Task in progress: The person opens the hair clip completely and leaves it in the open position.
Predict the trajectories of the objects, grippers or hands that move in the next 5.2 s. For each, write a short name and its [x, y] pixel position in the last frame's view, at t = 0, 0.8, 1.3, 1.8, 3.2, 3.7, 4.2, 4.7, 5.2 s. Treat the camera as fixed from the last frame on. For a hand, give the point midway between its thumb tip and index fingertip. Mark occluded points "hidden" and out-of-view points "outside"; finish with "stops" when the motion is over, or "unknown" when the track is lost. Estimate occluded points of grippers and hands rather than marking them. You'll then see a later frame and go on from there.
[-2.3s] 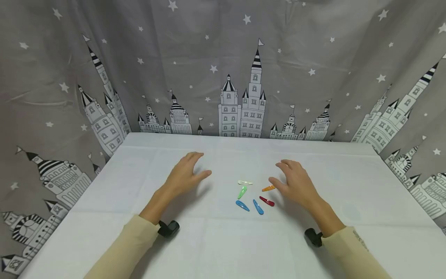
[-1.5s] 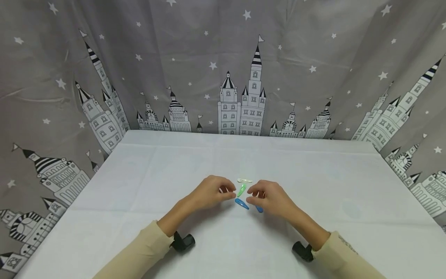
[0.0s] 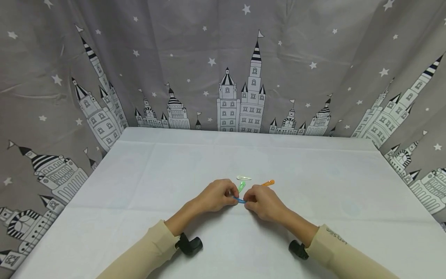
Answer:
blue snap hair clip: [240, 201] [242, 200] [241, 191] [238, 188] [236, 191] [236, 193] [235, 195] [230, 193] [222, 190]
left hand: [230, 200] [231, 201] [231, 191] [229, 188] [226, 192] [224, 194] [223, 196] [217, 194] [210, 191]
right hand: [237, 204] [238, 203] [238, 193] [235, 190] [233, 196] [230, 197] [230, 198] [225, 196] [218, 192]

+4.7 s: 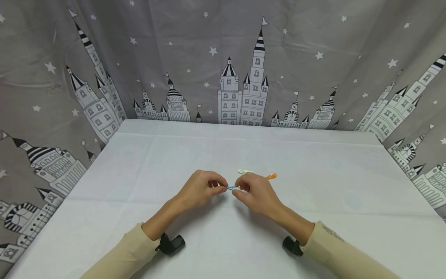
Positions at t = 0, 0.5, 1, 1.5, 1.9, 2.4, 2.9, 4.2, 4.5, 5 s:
blue snap hair clip: [232, 188] [224, 185] [222, 185] [223, 187] [223, 187] [222, 187] [225, 187] hidden hidden hidden
left hand: [219, 188] [211, 185] [209, 186] [209, 187] [209, 187] [210, 187] [213, 184] [231, 182] stops
right hand: [226, 191] [219, 187] [218, 187] [219, 189] [218, 188] [218, 186] [223, 185] [237, 179] [239, 180] [240, 184]

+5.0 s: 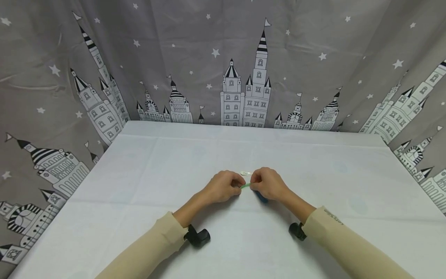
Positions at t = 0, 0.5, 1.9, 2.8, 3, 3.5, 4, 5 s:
green snap hair clip: [245, 185] [245, 186] [243, 184] [242, 196] [243, 199] [243, 202] [242, 208] [240, 202]
left hand: [234, 187] [234, 187] [230, 186] [231, 198] [231, 200] [232, 204] [231, 209] [228, 204]
right hand: [243, 186] [241, 187] [236, 187] [235, 200] [236, 201] [236, 204] [236, 210] [233, 203]

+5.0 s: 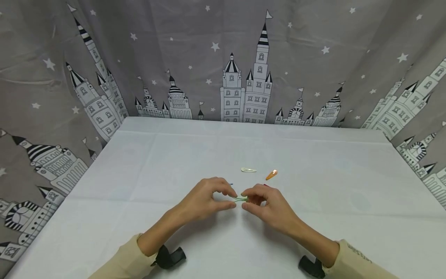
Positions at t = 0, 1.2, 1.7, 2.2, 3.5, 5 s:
green snap hair clip: [240, 199] [227, 196] [226, 198] [224, 198] [225, 198] hidden
left hand: [228, 202] [215, 197] [213, 197] [213, 199] [217, 191] [249, 189]
right hand: [233, 201] [226, 198] [224, 200] [224, 200] [233, 192] [257, 197]

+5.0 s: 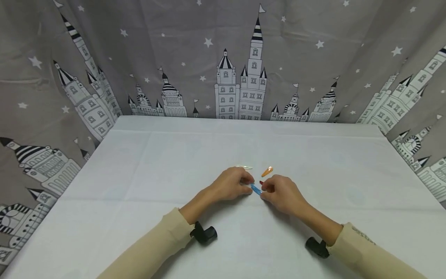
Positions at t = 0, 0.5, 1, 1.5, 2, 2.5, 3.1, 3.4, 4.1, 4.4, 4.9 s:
blue snap hair clip: [256, 189] [257, 191] [257, 192] [256, 191] [255, 185] [248, 186] [245, 190] [243, 191] [245, 195] stops
left hand: [245, 186] [244, 191] [243, 192] [243, 192] [243, 186] [237, 189] [232, 192] [231, 192] [234, 197] stops
right hand: [253, 194] [254, 194] [254, 196] [254, 194] [251, 188] [245, 189] [241, 193] [237, 196] stops

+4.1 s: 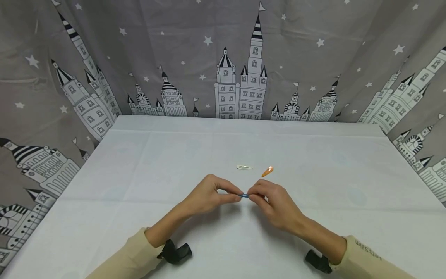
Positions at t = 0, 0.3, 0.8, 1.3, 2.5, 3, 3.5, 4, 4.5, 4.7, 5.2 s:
blue snap hair clip: [245, 195] [245, 200] [244, 197] [245, 193] [242, 185] stops
left hand: [233, 197] [233, 201] [232, 199] [231, 195] [230, 186] [229, 187] [229, 187] [229, 187] [230, 185] [231, 181] [231, 164]
right hand: [239, 197] [240, 201] [239, 200] [240, 196] [239, 186] [238, 187] [238, 186] [238, 186] [239, 185] [240, 183] [243, 168]

